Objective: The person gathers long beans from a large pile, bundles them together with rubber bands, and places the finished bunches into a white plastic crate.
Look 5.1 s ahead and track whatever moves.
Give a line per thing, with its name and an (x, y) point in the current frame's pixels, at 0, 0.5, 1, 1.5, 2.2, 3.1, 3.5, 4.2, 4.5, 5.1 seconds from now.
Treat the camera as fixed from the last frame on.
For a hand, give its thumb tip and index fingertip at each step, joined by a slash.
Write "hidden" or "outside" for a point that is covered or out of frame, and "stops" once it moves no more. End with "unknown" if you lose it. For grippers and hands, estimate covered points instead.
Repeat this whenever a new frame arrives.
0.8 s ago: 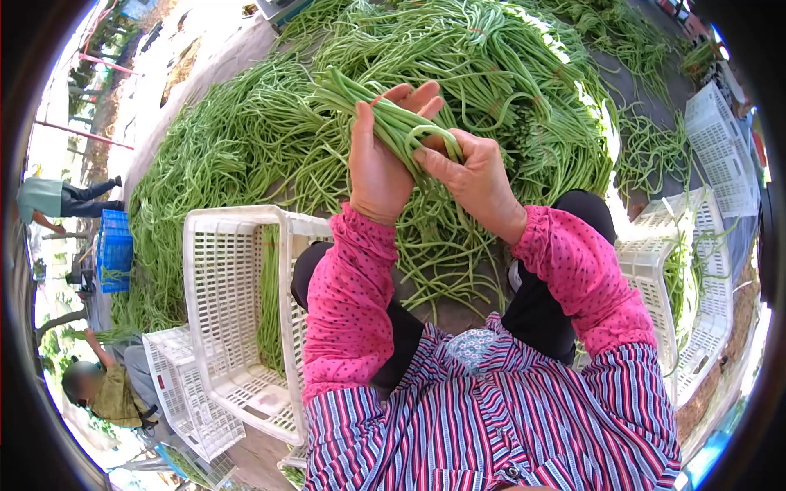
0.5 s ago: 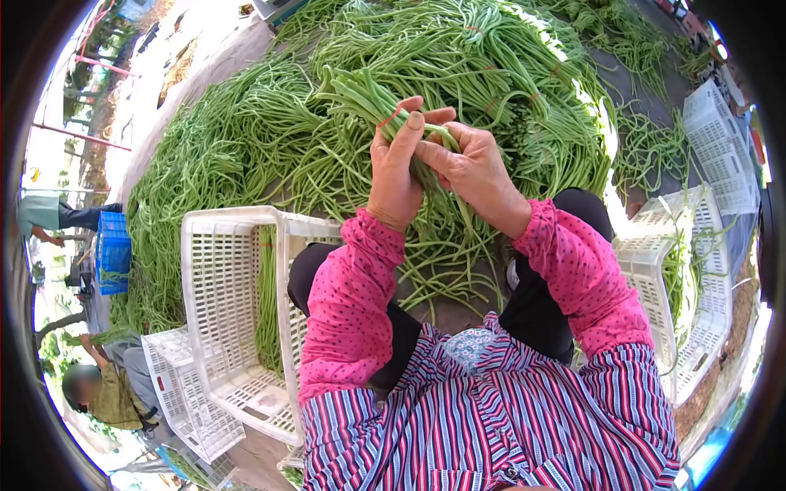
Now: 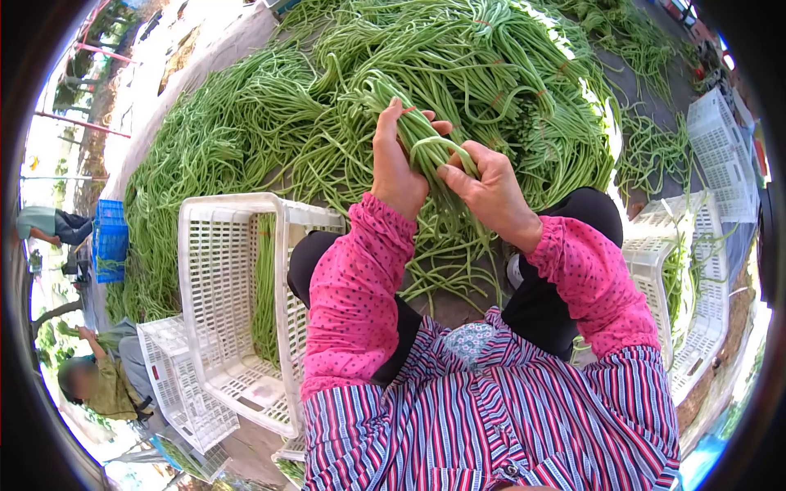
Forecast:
bundle of long beans with red rubber band: (420, 141) (405, 148) (438, 140) (408, 166) (401, 165) (395, 171) (364, 141) (456, 131) (430, 146) (367, 127)
single long green bean: (462, 155) (731, 182) hidden hidden hidden hidden hidden hidden hidden hidden
single long green bean: hidden hidden hidden hidden (503, 231) (554, 241) (733, 186) hidden hidden hidden
single long green bean: hidden hidden hidden hidden hidden hidden hidden (500, 193) (479, 163) (708, 173)
left hand: (392, 101)/(415, 110) (330, 92)/(360, 94) (354, 77)/(372, 53) (320, 101)/(347, 75) (309, 89)/(342, 89) (292, 101)/(321, 101) (266, 83)/(306, 75) (367, 60)/(435, 55) (388, 80)/(423, 83) (275, 73)/(291, 62)
right hand: (443, 172)/(452, 173) (722, 184)/(718, 171) (669, 174)/(668, 167) (467, 189)/(462, 170) (520, 225)/(519, 228) (567, 255)/(561, 262) (725, 213)/(728, 209) (477, 193)/(485, 171) (483, 180)/(478, 164) (710, 193)/(702, 176)

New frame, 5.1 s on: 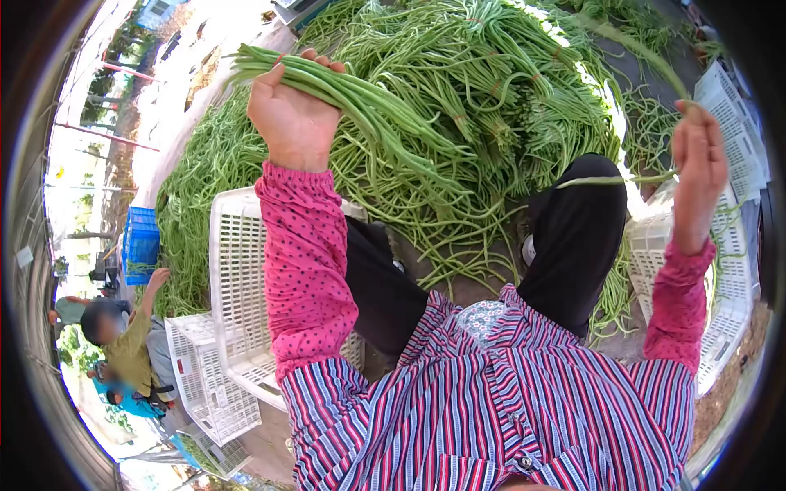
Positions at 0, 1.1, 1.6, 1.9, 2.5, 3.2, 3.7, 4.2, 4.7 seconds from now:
bundle of long beans with red rubber band: (359, 103) (408, 107) (410, 102) (436, 113) (464, 84) (229, 197) (236, 283) (297, 261) (290, 264)
left hand: (283, 67)/(295, 58) (369, 28)/(381, 36) (398, 46)/(418, 44) (419, 53)/(457, 58) (475, 163)/(481, 158) (228, 289)/(229, 277) (244, 346)/(240, 343) (289, 304)/(284, 294) (278, 312)/(274, 307)
right hand: (692, 121)/(681, 106) (411, 97)/(394, 108) (384, 45)/(376, 53) (372, 5)/(375, 41) outside (268, 53)/(278, 68) (225, 241)/(235, 237) (275, 211)/(252, 197) (288, 207)/(260, 196)

